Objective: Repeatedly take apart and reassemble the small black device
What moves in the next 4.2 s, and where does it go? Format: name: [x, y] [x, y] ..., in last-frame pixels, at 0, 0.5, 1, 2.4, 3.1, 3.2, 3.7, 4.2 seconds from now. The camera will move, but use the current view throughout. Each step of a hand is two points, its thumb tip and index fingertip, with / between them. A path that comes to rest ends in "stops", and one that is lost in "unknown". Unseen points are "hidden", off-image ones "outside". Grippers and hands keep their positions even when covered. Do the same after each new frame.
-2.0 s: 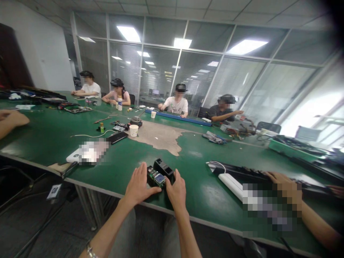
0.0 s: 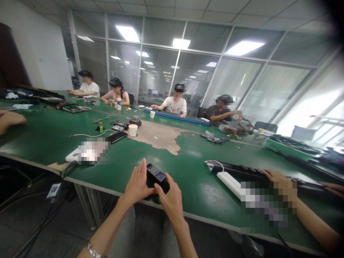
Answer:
black plastic device cover: [157, 176] [158, 175] [169, 166] [160, 167] [156, 175] [156, 175] [157, 175] [165, 164]
device base with green circuit board: [152, 183] [153, 186] [157, 177] [154, 177] hidden hidden hidden [156, 177]
left hand: [158, 189]/[145, 160] [160, 189]/[144, 159] [161, 188]/[144, 159] [159, 189]/[143, 158] [154, 184]/[145, 159] [152, 184]/[145, 159] [155, 185]/[145, 159] [161, 192]/[144, 159]
right hand: [159, 185]/[166, 173] [161, 181]/[165, 173] [173, 173]/[177, 168] [164, 172]/[167, 169] [156, 181]/[165, 170] [155, 181]/[166, 170] [157, 181]/[162, 175] [169, 170]/[173, 165]

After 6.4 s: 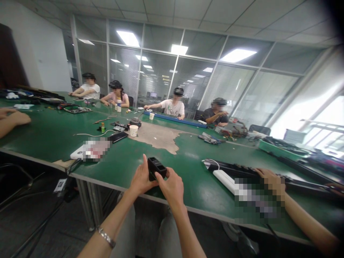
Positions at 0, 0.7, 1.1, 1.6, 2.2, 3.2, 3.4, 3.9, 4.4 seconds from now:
black plastic device cover: [156, 168] [159, 172] [159, 171] [166, 164] [164, 165] [158, 165] [157, 168] [159, 174] [158, 172]
left hand: [160, 180]/[144, 155] [159, 188]/[147, 156] [160, 185]/[147, 156] [160, 182]/[145, 155] [161, 183]/[146, 155] [161, 182]/[145, 155] [161, 182]/[145, 155] [160, 189]/[148, 156] [161, 187]/[149, 156]
right hand: [160, 174]/[164, 171] [159, 179]/[165, 171] [161, 176]/[164, 171] [170, 168]/[174, 165] [168, 170]/[173, 166] [163, 171]/[166, 167] [162, 175]/[166, 169] [162, 179]/[164, 174] [162, 177]/[166, 171]

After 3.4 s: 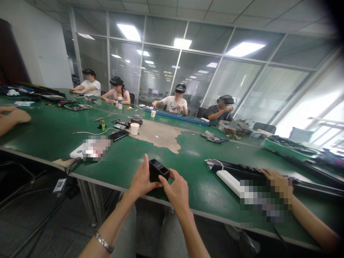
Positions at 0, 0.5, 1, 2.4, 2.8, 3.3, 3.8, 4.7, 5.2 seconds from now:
black plastic device cover: [159, 170] [161, 175] [160, 173] [171, 165] [162, 168] [161, 170] [162, 169] [162, 176] [160, 176]
left hand: [162, 184]/[146, 155] [162, 191]/[150, 157] [162, 189]/[150, 157] [160, 184]/[148, 156] [160, 184]/[147, 156] [161, 185]/[148, 156] [160, 184]/[148, 156] [162, 185]/[149, 156] [161, 191]/[148, 158]
right hand: [163, 177]/[168, 170] [163, 181]/[166, 175] [164, 179]/[168, 172] [175, 173]/[178, 169] [169, 175]/[172, 171] [167, 176]/[170, 171] [168, 175]/[170, 173] [165, 182]/[169, 172] [161, 181]/[166, 175]

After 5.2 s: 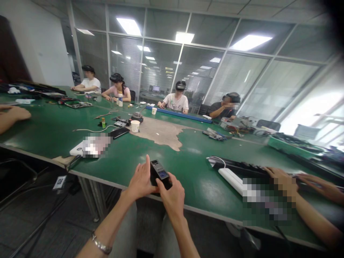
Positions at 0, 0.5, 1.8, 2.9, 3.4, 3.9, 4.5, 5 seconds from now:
black plastic device cover: [160, 174] [167, 161] [165, 170] [161, 178] [161, 175] [169, 163] [171, 166] [170, 167]
device base with green circuit board: hidden [159, 174] [159, 182] hidden [157, 190] [160, 178] stops
left hand: [161, 189]/[148, 155] [165, 190]/[149, 158] [165, 196]/[151, 160] [163, 192]/[147, 159] [161, 191]/[145, 159] [160, 189]/[148, 160] [157, 184]/[152, 170] [158, 181]/[151, 173]
right hand: [161, 179]/[166, 173] [170, 167]/[175, 162] [172, 176]/[174, 172] [164, 183]/[167, 177] [165, 182]/[169, 174] [174, 171]/[176, 166] [173, 173]/[183, 166] [173, 173]/[178, 169]

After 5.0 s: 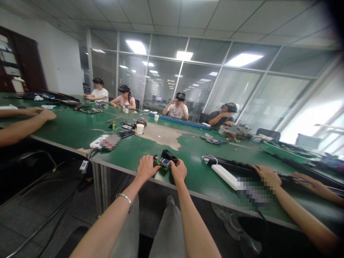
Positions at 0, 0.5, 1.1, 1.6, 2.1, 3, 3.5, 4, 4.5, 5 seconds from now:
black plastic device cover: [169, 157] [171, 154] [165, 157] [163, 157] [163, 163] [162, 158] [173, 158] [172, 159] [167, 155] [161, 157]
device base with green circuit board: [162, 163] [162, 163] [161, 165] [161, 165] [160, 167] [159, 169] [161, 163] [161, 162] [159, 162] [158, 166]
left hand: [160, 166]/[154, 160] [160, 166]/[154, 160] [160, 166]/[155, 160] [160, 166]/[154, 161] [159, 168]/[155, 155] [159, 169]/[150, 149] [166, 171]/[153, 150] [166, 171]/[152, 150] [165, 171]/[149, 149] [163, 169]/[148, 150]
right hand: [172, 161]/[176, 159] [177, 160]/[178, 158] [172, 162]/[174, 158] [170, 162]/[172, 157] [168, 164]/[173, 156] [163, 161]/[167, 158] [173, 160]/[178, 159] [173, 162]/[179, 160] [170, 157]/[173, 158] [162, 159]/[167, 158]

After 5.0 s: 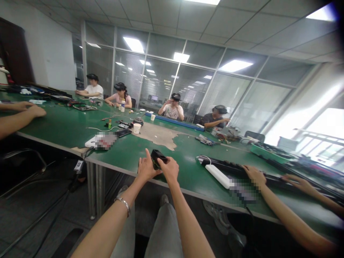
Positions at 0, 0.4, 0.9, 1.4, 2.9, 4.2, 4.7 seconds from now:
black plastic device cover: [159, 158] [158, 161] [157, 162] [160, 155] [165, 154] [158, 162] [166, 152]
right hand: [160, 159]/[164, 159] [157, 164]/[165, 159] [158, 165]/[163, 163] [162, 158]/[165, 157] [168, 157]/[170, 157] [159, 165]/[164, 160] [168, 157]/[172, 154]

